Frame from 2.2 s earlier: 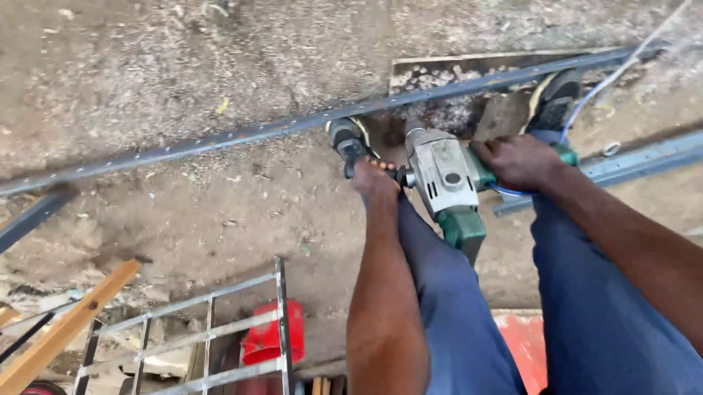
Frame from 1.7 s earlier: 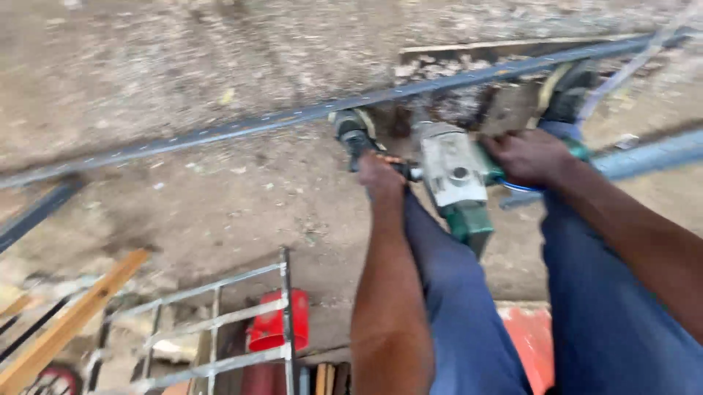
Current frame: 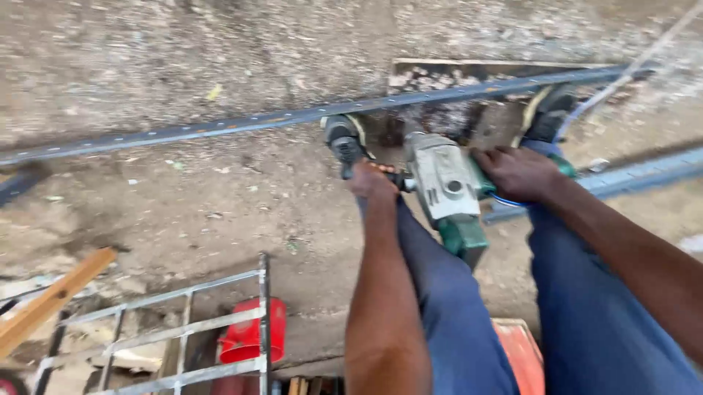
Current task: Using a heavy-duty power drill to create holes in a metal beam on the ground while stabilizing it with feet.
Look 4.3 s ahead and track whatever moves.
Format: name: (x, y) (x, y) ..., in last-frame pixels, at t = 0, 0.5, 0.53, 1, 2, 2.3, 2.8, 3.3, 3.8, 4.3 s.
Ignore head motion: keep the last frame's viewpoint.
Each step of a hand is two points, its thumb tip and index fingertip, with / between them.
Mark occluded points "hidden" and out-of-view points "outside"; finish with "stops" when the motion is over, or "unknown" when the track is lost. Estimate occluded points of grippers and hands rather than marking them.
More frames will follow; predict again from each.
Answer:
green and silver power drill: (445, 183) (443, 167) (443, 167) (428, 178) (447, 178) (440, 177) (441, 178) (439, 170) (435, 181) (453, 182)
left hand: (350, 159)/(355, 160) (353, 162)/(362, 156) (349, 170)/(360, 153) (353, 161)/(361, 161) (363, 155)/(360, 161) (358, 156)/(365, 160) (366, 159)/(363, 163) (378, 160)/(367, 156) (382, 174)/(370, 163) (376, 159)/(377, 162)
right hand: (485, 186)/(479, 158) (489, 171)/(474, 147) (488, 171)/(472, 147) (477, 179)/(470, 149) (485, 184)/(474, 149) (489, 180)/(477, 145) (483, 186)/(476, 150) (487, 176)/(475, 148) (482, 178)/(473, 148) (490, 188)/(481, 153)

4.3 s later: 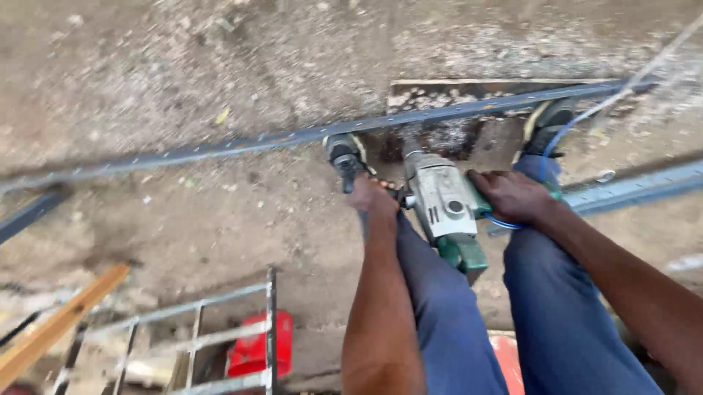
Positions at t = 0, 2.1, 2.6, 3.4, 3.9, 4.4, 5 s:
green and silver power drill: (444, 203) (418, 199) (436, 226) (503, 226) (515, 200) (518, 199) (509, 207)
left hand: (369, 182)/(370, 185) (353, 201)/(349, 194) (360, 190)/(362, 202) (439, 195)/(439, 204) (459, 168)/(456, 173) (462, 167)/(457, 173) (450, 173)/(452, 181)
right hand: (479, 208)/(468, 174) (463, 193)/(455, 171) (472, 238)/(462, 198) (537, 230)/(523, 200) (547, 209)/(537, 180) (546, 209)/(538, 179) (540, 214)/(532, 186)

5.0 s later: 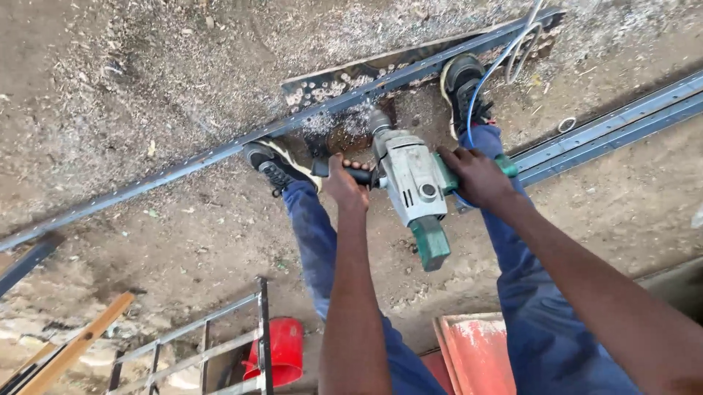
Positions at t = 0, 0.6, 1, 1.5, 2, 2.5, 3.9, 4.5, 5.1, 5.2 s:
green and silver power drill: (415, 181) (417, 180) (420, 184) (422, 183) (428, 167) (419, 170) (409, 182) (413, 182) (423, 177) (424, 178)
left hand: (342, 158)/(343, 165) (344, 156)/(346, 164) (346, 159)/(349, 167) (354, 165)/(356, 172) (353, 159)/(355, 165) (350, 161)/(342, 184) (350, 92)/(339, 79) (396, 78)/(396, 56) (414, 77)/(418, 48) (415, 77)/(417, 49)
right hand: (459, 183)/(443, 155) (462, 182)/(443, 151) (467, 185)/(445, 148) (473, 175)/(445, 140) (477, 161)/(450, 127) (469, 163)/(446, 130) (458, 173)/(431, 153) (461, 180)/(435, 166) (470, 183)/(443, 162) (468, 185)/(442, 162)

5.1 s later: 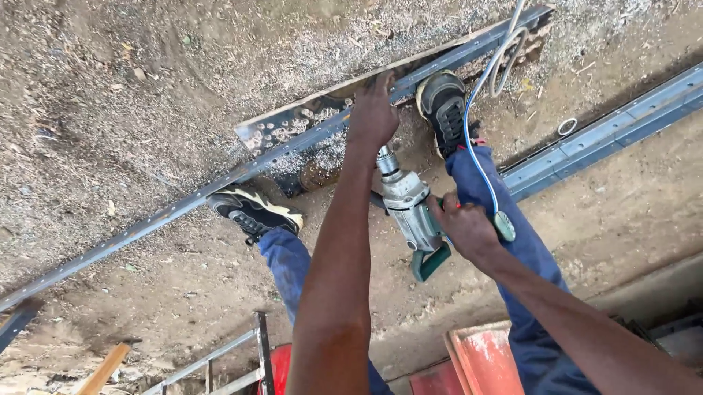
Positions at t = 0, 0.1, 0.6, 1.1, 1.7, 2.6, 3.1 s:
green and silver power drill: (413, 217) (414, 218) (413, 216) (442, 222) (518, 14) hidden hidden
left hand: (391, 111)/(391, 79) (392, 111)/(391, 80) (389, 149)/(381, 112) (341, 233)/(343, 220) (299, 236)/(301, 220) (277, 232)/(284, 218) (267, 233)/(277, 219)
right hand: (466, 221)/(433, 200) (464, 223)/(432, 200) (456, 224)/(430, 204) (483, 234)/(460, 201) (640, 51)/outside unknown

